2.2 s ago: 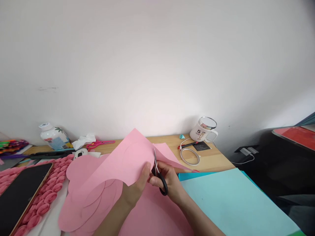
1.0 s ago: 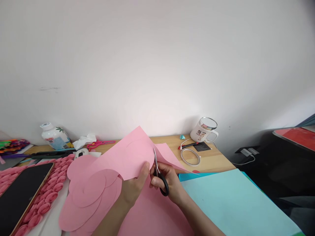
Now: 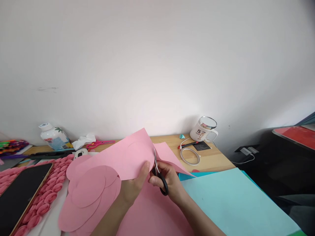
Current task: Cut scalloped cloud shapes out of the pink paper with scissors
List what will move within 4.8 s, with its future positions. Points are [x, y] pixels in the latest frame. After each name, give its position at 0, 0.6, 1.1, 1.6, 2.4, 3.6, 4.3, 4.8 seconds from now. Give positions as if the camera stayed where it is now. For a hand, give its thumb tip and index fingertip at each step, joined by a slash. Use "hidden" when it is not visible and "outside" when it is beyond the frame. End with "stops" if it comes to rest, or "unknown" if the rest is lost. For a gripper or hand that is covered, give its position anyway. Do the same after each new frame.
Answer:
left hand: [149, 162]/[145, 159] [146, 161]/[141, 153] [146, 161]/[143, 160] [145, 160]/[143, 159] [150, 164]/[146, 152] [148, 161]/[146, 163] [146, 159]/[142, 157] [149, 161]/[146, 158]

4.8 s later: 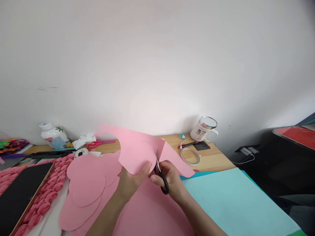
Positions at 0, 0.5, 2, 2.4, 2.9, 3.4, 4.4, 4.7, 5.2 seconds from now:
left hand: [149, 161]/[147, 157] [149, 161]/[148, 161] [150, 161]/[148, 157] [149, 161]/[147, 165] [148, 160]/[143, 171] [148, 160]/[142, 170] [151, 162]/[150, 159] [152, 161]/[151, 160] [151, 161]/[151, 167]
right hand: [150, 181]/[158, 179] [148, 178]/[155, 178] [148, 179]/[153, 174] [149, 177]/[153, 175] [149, 177]/[154, 176] [148, 177]/[154, 177] [148, 179]/[156, 176] [148, 178]/[156, 177] [149, 175]/[152, 173]

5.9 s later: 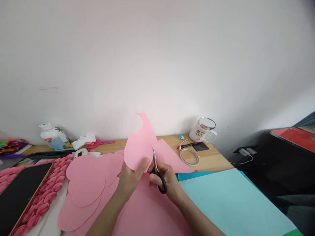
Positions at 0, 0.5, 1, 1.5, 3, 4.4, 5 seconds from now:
left hand: [147, 159]/[147, 162] [150, 161]/[147, 157] [149, 161]/[146, 160] [149, 162]/[146, 155] [149, 162]/[147, 164] [149, 161]/[150, 164] [149, 161]/[147, 157]

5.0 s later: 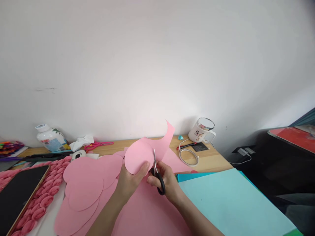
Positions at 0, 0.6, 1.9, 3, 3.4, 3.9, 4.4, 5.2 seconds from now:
left hand: [148, 162]/[146, 158] [149, 162]/[146, 157] [147, 162]/[145, 159] [148, 164]/[144, 163] [148, 162]/[146, 165] [147, 161]/[145, 163] [149, 162]/[145, 161] [148, 163]/[145, 168]
right hand: [146, 181]/[150, 172] [148, 179]/[150, 171] [145, 183]/[150, 174] [146, 179]/[151, 174] [147, 179]/[152, 174] [146, 180]/[151, 175] [147, 177]/[156, 175] [148, 175]/[153, 172]

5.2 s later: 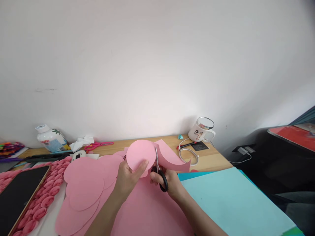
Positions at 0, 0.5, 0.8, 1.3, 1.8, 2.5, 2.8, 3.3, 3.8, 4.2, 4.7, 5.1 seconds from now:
left hand: [149, 162]/[145, 167] [146, 160]/[143, 166] [146, 160]/[143, 163] [149, 161]/[145, 162] [148, 161]/[145, 161] [147, 160]/[144, 164] [144, 158]/[143, 163] [145, 157]/[143, 159] [146, 159]/[142, 159] [145, 158]/[143, 161] [144, 157]/[142, 161] [145, 158]/[142, 157]
right hand: [148, 174]/[154, 171] [147, 176]/[153, 175] [145, 179]/[151, 172] [146, 179]/[153, 164] [147, 178]/[151, 158] [148, 176]/[150, 161] [146, 177]/[149, 160] [147, 182]/[150, 159] [148, 176]/[151, 158] [149, 176]/[153, 162] [147, 175]/[151, 160] [149, 177]/[151, 158]

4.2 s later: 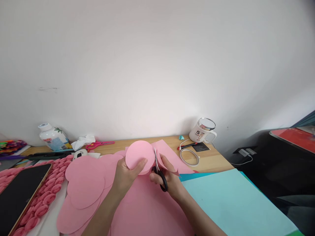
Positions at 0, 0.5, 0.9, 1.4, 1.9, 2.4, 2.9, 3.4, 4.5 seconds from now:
black-handled scissors: [157, 170] [158, 170] [158, 170] [157, 170] [150, 206] [174, 204] [160, 165] [154, 173] [156, 171]
pink paper piece with circle shape: [140, 156] [140, 155] [141, 157] [132, 153] [129, 149] [125, 149] [137, 152] [138, 154] [141, 158]
curved pink paper strip: hidden hidden hidden [168, 167] [144, 201] [146, 182] [148, 207] stops
left hand: [146, 158]/[144, 161] [144, 157]/[142, 161] [146, 158]/[142, 157] [139, 155]/[135, 159] [133, 148]/[139, 152] [130, 148]/[133, 167] [139, 151]/[145, 168] [143, 154]/[145, 175] [149, 159]/[148, 177]
right hand: [149, 176]/[153, 162] [148, 175]/[151, 160] [149, 177]/[152, 158] [149, 177]/[150, 160] outside/[140, 200] [189, 235]/[167, 221] [159, 168]/[155, 167] [149, 178]/[149, 173] [149, 177]/[151, 172]

